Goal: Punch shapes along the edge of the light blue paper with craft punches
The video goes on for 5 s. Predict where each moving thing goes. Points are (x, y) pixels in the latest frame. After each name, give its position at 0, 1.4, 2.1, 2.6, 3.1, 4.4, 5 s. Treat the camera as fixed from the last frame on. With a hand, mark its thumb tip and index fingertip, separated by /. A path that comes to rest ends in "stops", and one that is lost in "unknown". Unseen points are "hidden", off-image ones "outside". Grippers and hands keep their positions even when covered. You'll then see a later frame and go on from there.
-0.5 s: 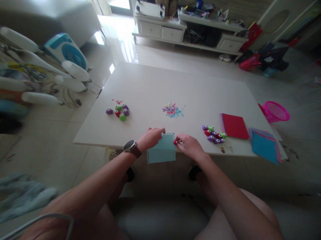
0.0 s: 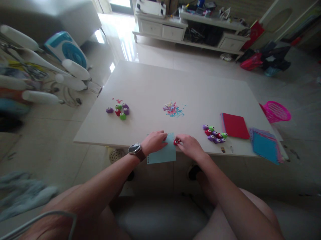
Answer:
light blue paper sheet: (162, 149) (161, 150) (162, 151) (161, 150) (162, 150) (162, 143) (162, 143)
red craft punch: (177, 142) (174, 142) (175, 141) (183, 137) (183, 139) (153, 124) (142, 139)
left hand: (165, 142)/(164, 142) (173, 140)/(165, 142) (172, 139)/(166, 141) (168, 142)/(165, 142) (167, 141)/(165, 142) (155, 129)/(156, 124) (140, 126)/(145, 126)
right hand: (179, 143)/(176, 144) (173, 143)/(177, 142) (174, 142)/(178, 142) (185, 141)/(181, 140) (184, 143)/(178, 139) (171, 139)/(168, 135) (157, 159)/(154, 159)

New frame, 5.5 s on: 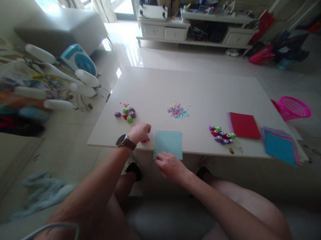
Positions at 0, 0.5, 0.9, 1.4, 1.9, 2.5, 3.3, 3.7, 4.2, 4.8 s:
red craft punch: (144, 140) (138, 133) (133, 128) (127, 122) stops
purple craft punch: (218, 139) (218, 139) (218, 139) (218, 139) (218, 138) (190, 143) stops
left hand: (147, 139)/(148, 134) (147, 131)/(144, 134) (141, 122)/(136, 119) (167, 134)/(165, 132) (174, 142)/(176, 138) (170, 150)/(172, 146) (168, 146)/(170, 134) (167, 148)/(169, 136) (168, 139)/(172, 138) (169, 140)/(173, 137)
right hand: (160, 167)/(158, 167) (157, 168)/(155, 168) (154, 165)/(153, 164) (175, 146)/(174, 147) (214, 139)/(216, 136) (193, 146)/(188, 143) (189, 145)/(185, 144) stops

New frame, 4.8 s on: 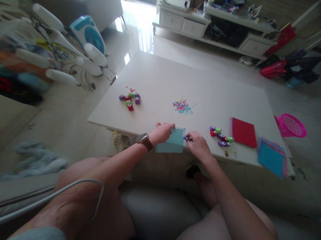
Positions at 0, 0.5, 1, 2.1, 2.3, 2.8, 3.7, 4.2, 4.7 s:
purple craft punch: (188, 138) (184, 140) (184, 140) (182, 140) (181, 139) (184, 139) (192, 137) (192, 137) (189, 133)
left hand: (170, 132)/(173, 130) (168, 132)/(172, 130) (171, 135)/(172, 132) (180, 139)/(173, 138) (182, 137)/(173, 137) (181, 137)/(173, 136) (174, 138)/(173, 137) (173, 138)/(173, 137) (177, 138)/(180, 132)
right hand: (190, 140)/(186, 140) (186, 142)/(182, 141) (186, 143)/(181, 141) (181, 139)/(183, 140) (180, 139)/(185, 141) (182, 139)/(187, 140) (192, 139)/(188, 136) (191, 137)/(188, 129) (190, 136)/(186, 132)

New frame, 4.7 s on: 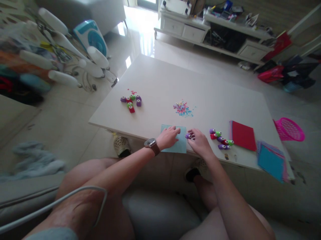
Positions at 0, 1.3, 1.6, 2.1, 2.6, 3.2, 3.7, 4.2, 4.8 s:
light blue paper sheet: (174, 139) (174, 137) (175, 138) (174, 138) (170, 137) stops
purple craft punch: (189, 136) (149, 117) (145, 111) (135, 107) stops
left hand: (177, 140)/(180, 135) (154, 125)/(155, 123) (151, 119)/(151, 111) (168, 135)/(172, 130) (169, 142)/(173, 137) (168, 144)/(175, 137) (168, 145)/(173, 139) (166, 146)/(173, 139) (166, 148)/(174, 138)
right hand: (190, 139)/(187, 135) (181, 142)/(177, 140) (181, 142)/(177, 140) (180, 146)/(178, 147) (179, 147)/(178, 147) (207, 138)/(212, 135) (210, 136)/(213, 134) (211, 136)/(210, 135) (211, 134)/(210, 130)

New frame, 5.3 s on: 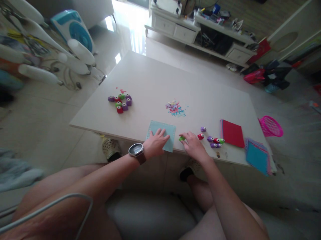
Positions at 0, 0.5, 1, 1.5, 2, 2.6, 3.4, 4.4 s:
left hand: (162, 150)/(169, 139) (163, 145)/(166, 144) stops

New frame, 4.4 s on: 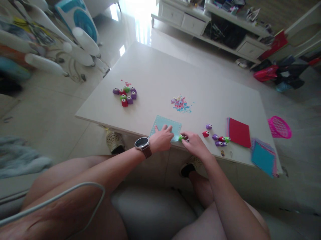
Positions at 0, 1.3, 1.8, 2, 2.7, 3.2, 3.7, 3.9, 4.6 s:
left hand: (168, 141)/(170, 141) (168, 143)/(170, 141) (174, 148)/(172, 140) (171, 146)/(174, 139) (168, 145)/(173, 141) (168, 144)/(174, 139) (168, 143)/(180, 134) (168, 143)/(180, 133) (166, 141)/(176, 133)
right hand: (184, 140)/(178, 136) (182, 140)/(178, 138) (182, 140)/(178, 137) (180, 137)/(180, 136) (181, 134)/(181, 135) (180, 133)/(180, 134) (180, 133)/(183, 134) (180, 133)/(182, 134) (183, 133)/(184, 133)

